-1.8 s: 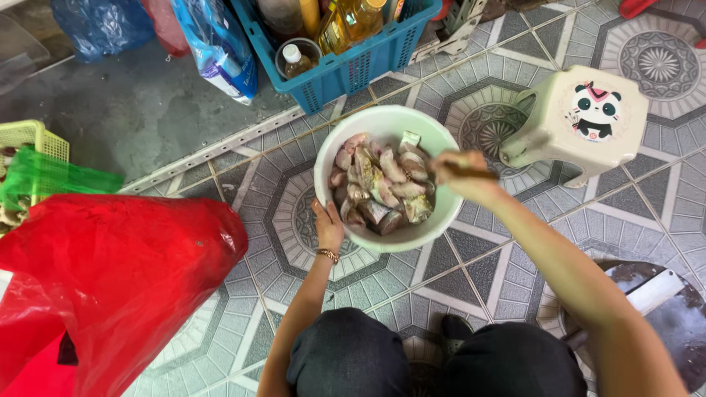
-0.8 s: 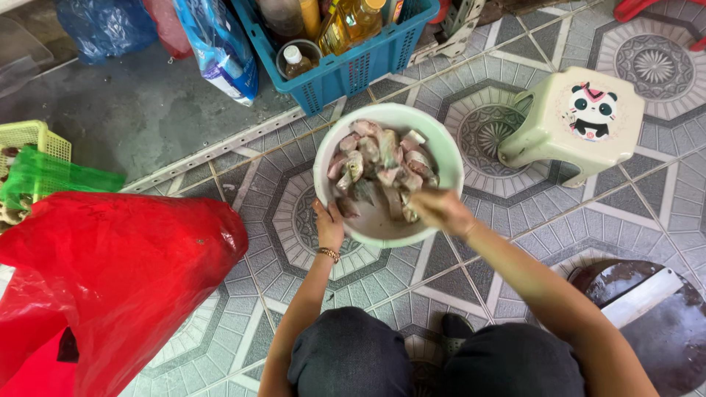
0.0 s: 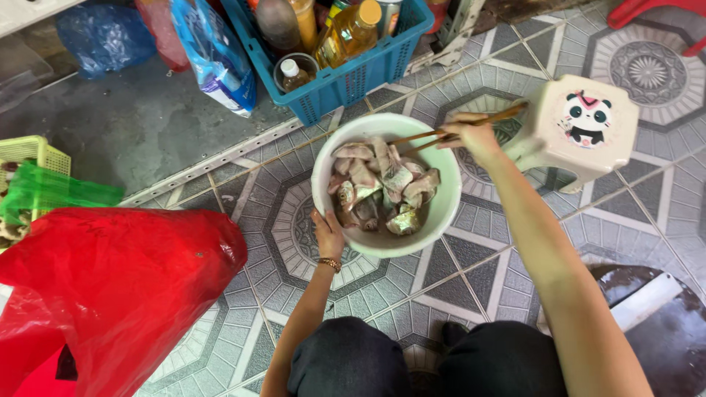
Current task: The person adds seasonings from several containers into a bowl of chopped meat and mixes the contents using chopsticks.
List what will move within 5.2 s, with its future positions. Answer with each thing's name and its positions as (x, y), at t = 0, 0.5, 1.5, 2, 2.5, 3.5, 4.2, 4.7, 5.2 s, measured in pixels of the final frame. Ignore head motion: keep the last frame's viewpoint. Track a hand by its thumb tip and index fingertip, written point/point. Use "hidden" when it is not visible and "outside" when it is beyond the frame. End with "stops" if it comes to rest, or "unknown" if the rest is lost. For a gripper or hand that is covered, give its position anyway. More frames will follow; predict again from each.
wooden chopsticks: (458, 130) (485, 211) (456, 206) (382, 240) (455, 142) (445, 181) (427, 181) (501, 175) (449, 186)
left hand: (329, 212)/(319, 205) (331, 208)/(322, 203) (329, 210)/(323, 205) (329, 209)/(322, 203) (328, 208)/(323, 206) (325, 202)/(325, 203) (326, 207)/(321, 202) (356, 220)/(347, 197) (333, 220)/(312, 200)
right hand: (443, 127)/(443, 128) (467, 211)/(459, 210) (445, 205)/(440, 202) (376, 239)/(368, 226) (443, 148)/(439, 145) (429, 184)/(432, 187) (408, 182)/(413, 187) (494, 170)/(496, 176) (436, 181)/(436, 185)

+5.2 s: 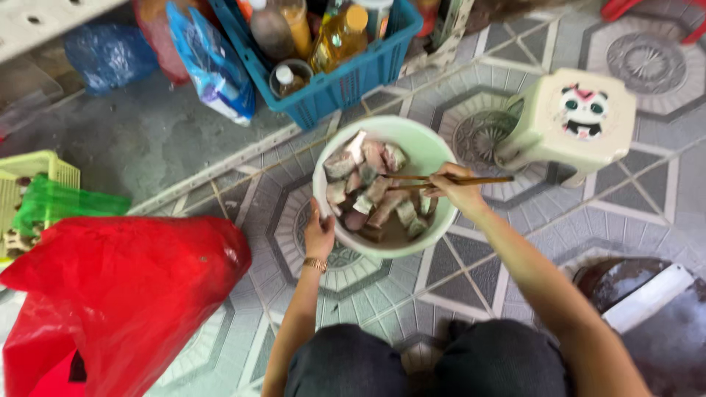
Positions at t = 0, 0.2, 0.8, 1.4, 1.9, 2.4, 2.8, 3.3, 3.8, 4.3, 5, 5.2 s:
wooden chopsticks: (447, 182) (466, 204) (478, 221) (391, 263) (430, 173) (464, 139) (456, 190) (486, 187) (438, 222) (449, 273) (457, 143) (432, 129)
left hand: (333, 221)/(312, 202) (336, 218)/(310, 197) (358, 211)/(339, 174) (325, 204)/(316, 193) (325, 202)/(317, 192) (317, 202)/(310, 193) (318, 200)/(315, 193) (323, 207)/(317, 199) (320, 202)/(319, 195) (320, 202)/(316, 194) (319, 202)/(317, 195) (325, 199)/(316, 194)
right hand: (433, 177)/(434, 181) (446, 206)/(447, 209) (457, 218)/(455, 213) (395, 265)/(388, 264) (421, 173)/(419, 176) (453, 134)/(451, 136) (450, 189)/(450, 188) (484, 178)/(481, 180) (422, 220)/(417, 219) (444, 267)/(431, 266) (438, 148)/(440, 148) (424, 127)/(425, 126)

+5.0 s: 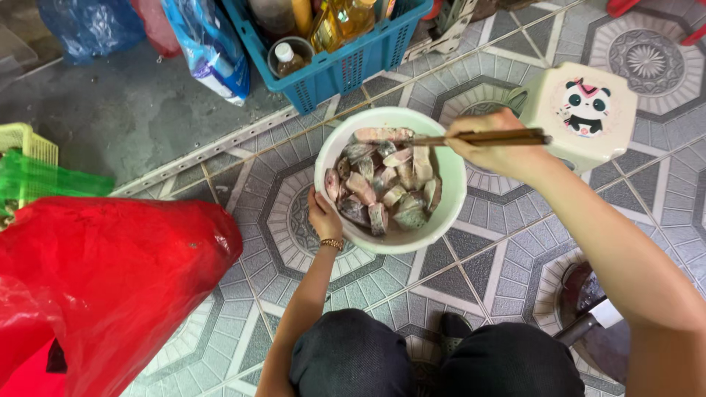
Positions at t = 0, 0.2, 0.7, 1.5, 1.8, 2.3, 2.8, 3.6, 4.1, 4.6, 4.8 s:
wooden chopsticks: (469, 139) (442, 123) (492, 187) (464, 264) (421, 229) (456, 234) (429, 202) (424, 160) (428, 125) (496, 116) (515, 153)
right hand: (449, 143)/(450, 144) (434, 121)/(435, 120) (484, 182)/(482, 184) (456, 261)/(450, 260) (422, 221)/(414, 220) (433, 237)/(427, 237) (409, 195)/(410, 197) (402, 166)/(402, 168) (415, 129)/(414, 126) (476, 122)/(482, 127) (498, 153)/(498, 156)

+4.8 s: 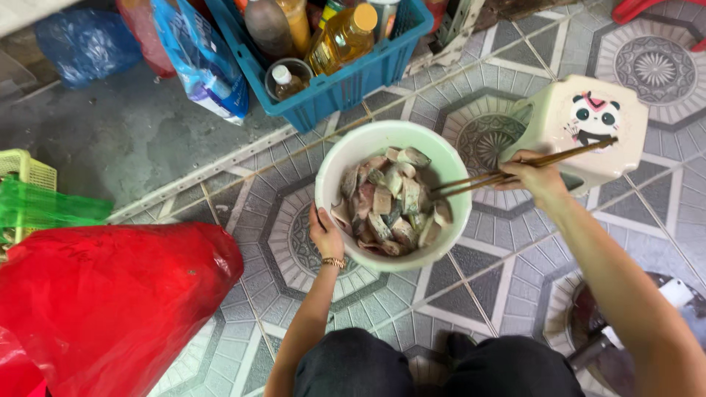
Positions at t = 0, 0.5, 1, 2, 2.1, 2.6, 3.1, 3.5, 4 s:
wooden chopsticks: (518, 169) (444, 201) (435, 268) (513, 177) (515, 195) (474, 196) (442, 166) (493, 204) (438, 273)
right hand: (501, 169)/(502, 172) (428, 204)/(429, 203) (434, 247)/(427, 251) (501, 178)/(501, 182) (499, 194)/(497, 195) (439, 198)/(437, 200) (426, 167)/(424, 170) (475, 210)/(474, 212) (444, 257)/(432, 250)

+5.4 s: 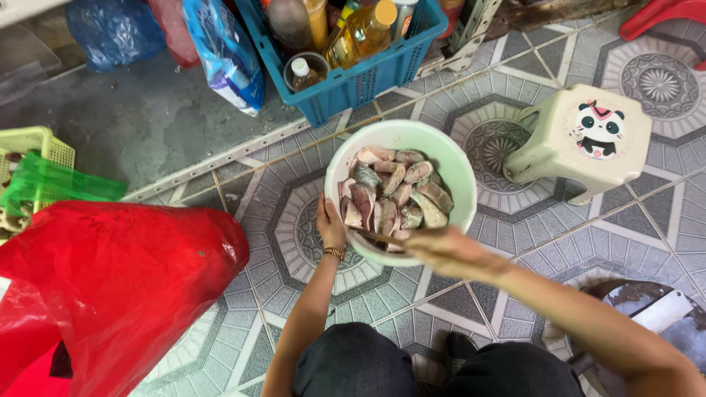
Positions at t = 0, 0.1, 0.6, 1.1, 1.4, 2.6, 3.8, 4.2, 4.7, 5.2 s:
wooden chopsticks: (417, 248) (396, 257) (484, 151) (423, 185) (479, 212) (474, 249) (502, 153) (496, 187) (467, 277) (436, 218)
right hand: (414, 253)/(406, 251) (391, 254)/(378, 246) (468, 154)/(467, 153) (413, 185)/(412, 189) (457, 215)/(456, 212) (461, 256)/(453, 257) (478, 146)/(477, 151) (471, 188)/(472, 192) (455, 275)/(446, 268) (434, 217)/(424, 213)

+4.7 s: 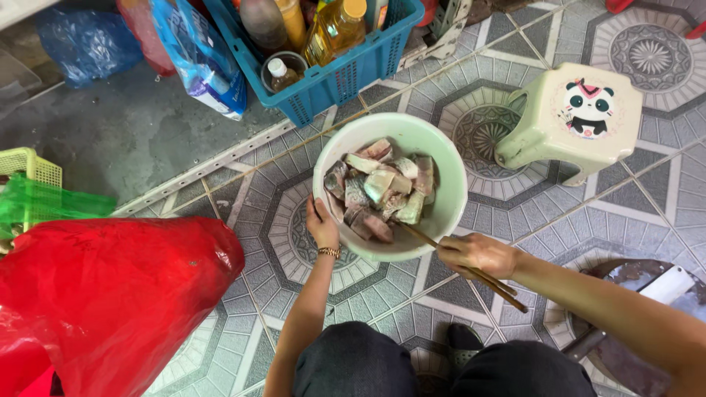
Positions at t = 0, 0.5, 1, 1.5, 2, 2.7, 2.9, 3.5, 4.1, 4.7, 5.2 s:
wooden chopsticks: (463, 265) (429, 208) (448, 109) (472, 209) (396, 220) (419, 217) (500, 197) (519, 202) (467, 194) (497, 181) (425, 242)
right hand: (452, 263)/(442, 257) (427, 207)/(416, 203) (434, 116)/(434, 120) (451, 212)/(447, 210) (385, 212)/(390, 217) (404, 214)/(404, 215) (470, 191)/(466, 192) (482, 198)/(480, 203) (456, 184)/(455, 186) (470, 189)/(470, 188) (422, 238)/(409, 238)

